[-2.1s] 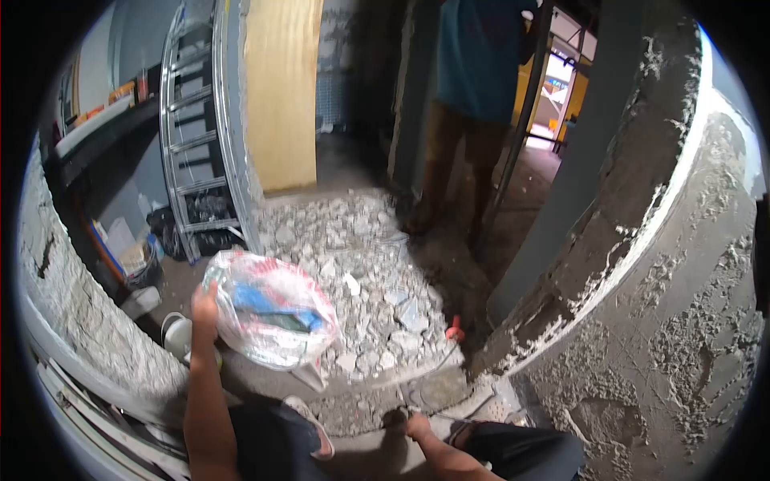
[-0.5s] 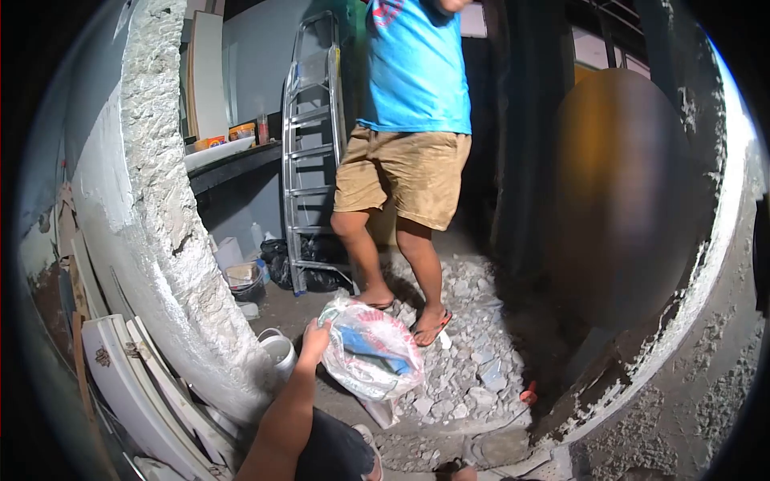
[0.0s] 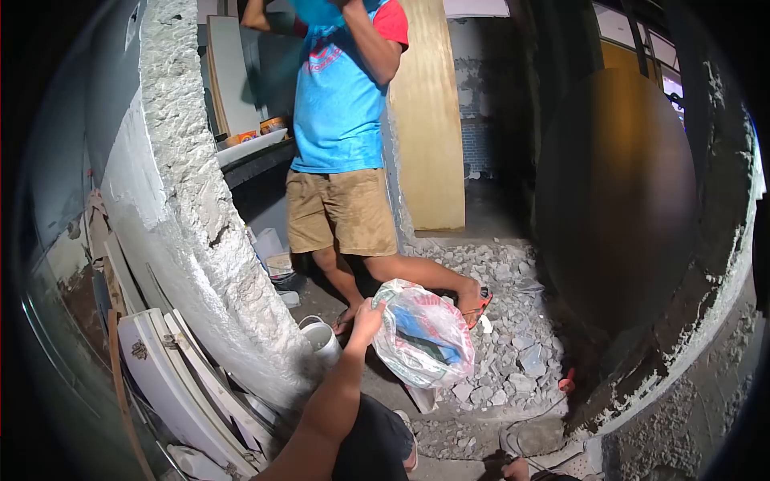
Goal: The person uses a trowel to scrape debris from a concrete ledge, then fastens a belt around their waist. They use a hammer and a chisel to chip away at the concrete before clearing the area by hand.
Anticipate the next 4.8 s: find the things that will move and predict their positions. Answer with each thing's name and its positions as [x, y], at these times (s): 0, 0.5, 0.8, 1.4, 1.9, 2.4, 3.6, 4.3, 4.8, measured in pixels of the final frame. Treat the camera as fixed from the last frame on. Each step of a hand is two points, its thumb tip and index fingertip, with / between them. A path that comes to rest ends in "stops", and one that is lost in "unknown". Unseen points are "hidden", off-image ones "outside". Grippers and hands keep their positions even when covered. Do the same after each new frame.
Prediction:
white plastic sack with red print: [421, 337] [419, 338] [417, 338] [396, 331] [403, 329] [398, 331] [404, 331] [405, 333] [402, 338]
metal trowel with dark handle: [516, 450] [500, 456] [501, 448] [508, 450] [507, 444] [517, 445] [519, 445] [488, 438] [473, 452]
left hand: [382, 298]/[379, 301] [377, 301]/[372, 302] [381, 299]/[379, 298] [359, 299]/[362, 303] [368, 294]/[370, 299] [364, 296]/[366, 299] [368, 295]/[371, 298] [368, 296]/[372, 300] [370, 294]/[360, 293]
right hand: [502, 466]/[506, 464] [496, 465]/[498, 466] [497, 468]/[500, 472] [500, 458]/[511, 450] [502, 465]/[507, 456] [512, 460]/[514, 454] [516, 461]/[518, 451] [481, 462]/[488, 458] [466, 467]/[479, 452]

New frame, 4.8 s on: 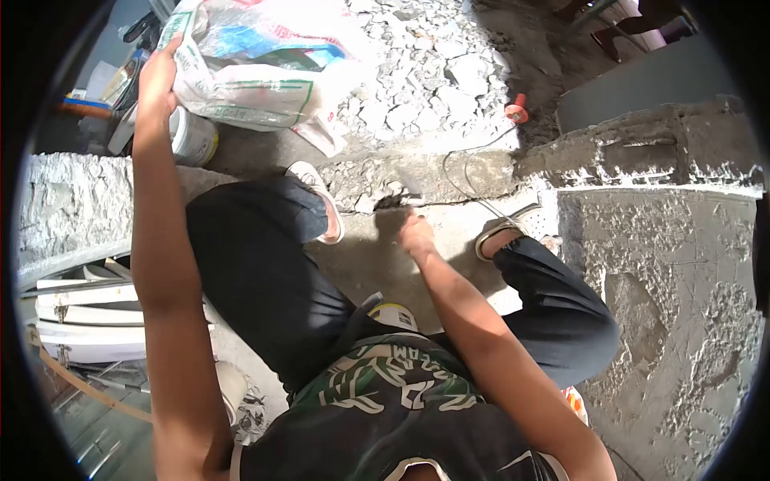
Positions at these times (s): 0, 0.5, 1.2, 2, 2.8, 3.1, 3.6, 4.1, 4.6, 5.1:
white plastic sack with red print: [259, 66] [269, 89] [262, 97] [256, 97] [255, 98] [254, 89] [292, 55] [264, 75] stops
metal trowel with dark handle: [409, 202] [482, 179] [467, 162] [494, 175] [514, 185] [498, 184] [416, 234] [399, 291] stops
left hand: [182, 32]/[177, 41] [172, 50]/[183, 37] [173, 51]/[186, 32] [166, 57]/[177, 35] [162, 64]/[173, 45] [164, 44]/[179, 34] [235, 1]/[213, 14] [470, 71]/[429, 35] [556, 140]/[544, 128] [503, 270]/[503, 252]
right hand: [405, 227]/[417, 201] [492, 202]/[497, 198] [490, 185]/[491, 181] [521, 194]/[521, 189] [545, 197]/[542, 195] [521, 205]/[522, 201] [434, 266]/[441, 269] [423, 282]/[424, 277] [568, 252]/[565, 251] [549, 235]/[553, 237]

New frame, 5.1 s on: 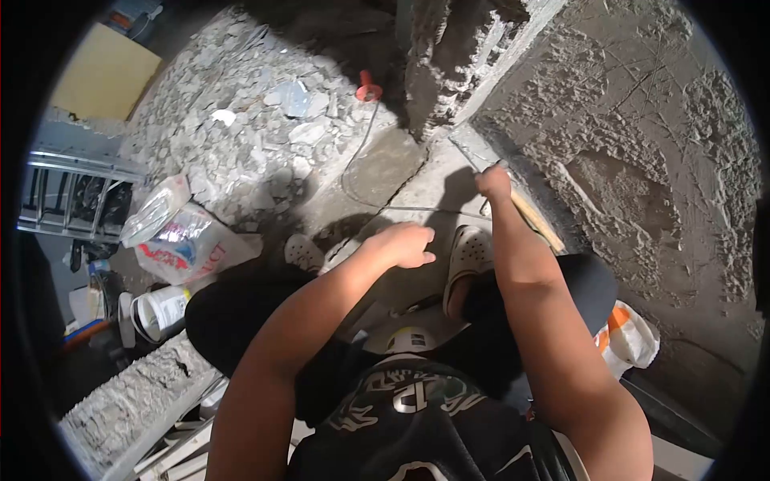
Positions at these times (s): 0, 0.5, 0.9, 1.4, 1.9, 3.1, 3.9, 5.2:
left hand: [430, 256]/[425, 236] [381, 439]/[384, 433] [392, 445]/[397, 439] [341, 463]/[340, 448] [362, 435]/[365, 427] outside/[358, 465] [353, 470]/[349, 462] [343, 475]/[339, 464]
right hand: [480, 172]/[488, 169] [438, 168]/[444, 169] [456, 163]/[460, 163] [451, 171]/[456, 171] [441, 172]/[445, 172] [407, 172]/[412, 173] [322, 433]/[312, 425] [357, 465]/[359, 460]

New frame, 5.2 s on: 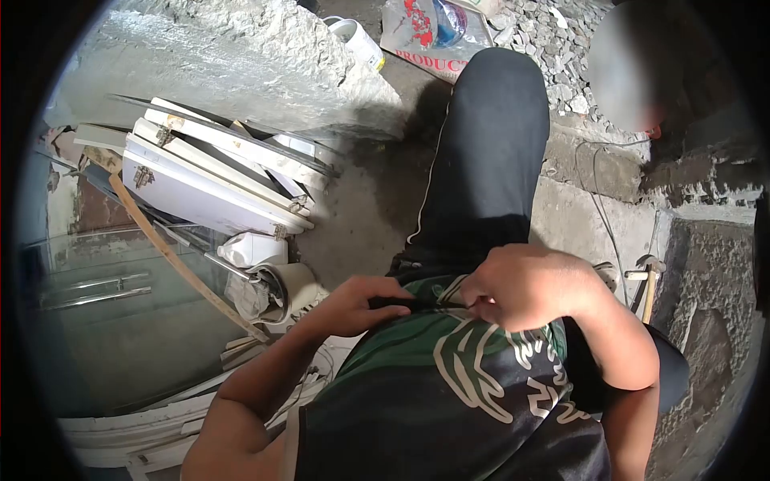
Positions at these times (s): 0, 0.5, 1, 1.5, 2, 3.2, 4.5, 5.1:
claw hammer with wooden handle: [650, 286] [650, 286] [650, 286] [650, 286] [650, 286] hidden [625, 254] [653, 237]
short whitish chisel: [635, 275] [635, 275] [635, 275] [635, 275] [635, 275] hidden [624, 233] [611, 196]
left hand: [400, 308]/[411, 294] [440, 312]/[446, 303] [432, 341]/[432, 322] [431, 334]/[429, 304] [425, 333]/[429, 308] [618, 272]/[627, 253] [647, 213]/[622, 220] [620, 186]/[613, 189]
right hand: [485, 306]/[487, 305] [491, 326]/[488, 325] [459, 338]/[464, 323] [452, 332]/[456, 307] [447, 332]/[456, 314] [683, 197]/[685, 210] [642, 227]/[635, 232] [654, 224]/[648, 228]

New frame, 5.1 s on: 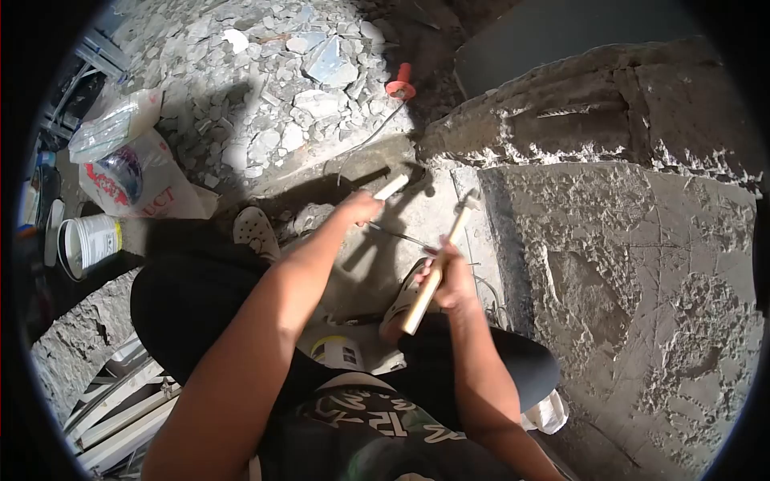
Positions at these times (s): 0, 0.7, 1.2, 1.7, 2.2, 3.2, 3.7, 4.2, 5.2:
claw hammer with wooden handle: [443, 255] [427, 256] [422, 236] [434, 227] [425, 224] [414, 224] [423, 231] [426, 240] [411, 241]
short whitish chisel: [389, 189] [400, 201] [399, 193] [400, 190] [401, 189] [400, 187] [404, 179] [401, 186] [405, 177]
left hand: [383, 198]/[378, 204] [399, 201]/[388, 192] [392, 195]/[383, 195] [391, 192]/[383, 191] [389, 194]/[383, 190] [389, 191]/[381, 188] [395, 180]/[382, 180] [394, 188]/[381, 189] [403, 173]/[387, 181]
right hand: [438, 239]/[432, 246] [426, 238]/[417, 255] [424, 228]/[410, 241] [437, 218]/[420, 231] [418, 219]/[406, 232] [416, 206]/[409, 230] [427, 214]/[413, 235] [437, 228]/[421, 237] [425, 223]/[408, 235]

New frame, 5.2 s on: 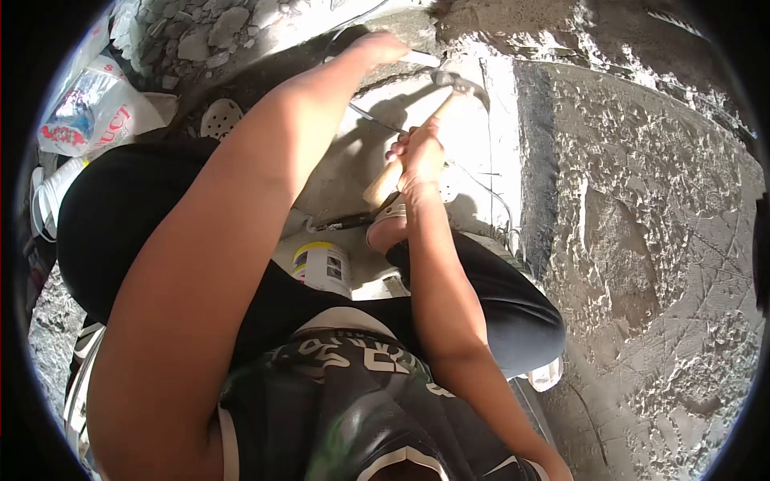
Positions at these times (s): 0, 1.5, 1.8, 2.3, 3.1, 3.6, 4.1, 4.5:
claw hammer with wooden handle: [419, 137] [436, 144] [445, 148] [458, 148] [441, 142] [436, 130] [433, 129] [428, 127]
short whitish chisel: [419, 58] [365, 65] [422, 51] [374, 60] [422, 64] stops
left hand: [416, 52]/[394, 60] [386, 66]/[365, 87] [413, 59]/[388, 78] [370, 62]/[342, 70] [411, 69]/[397, 72] [408, 72]/[397, 62] stops
right hand: [439, 116]/[415, 129] [449, 122]/[428, 138] [455, 124]/[436, 142] [466, 129]/[450, 146] [443, 123]/[434, 145] [433, 122]/[433, 135] [429, 122]/[425, 135] [424, 120]/[424, 135]

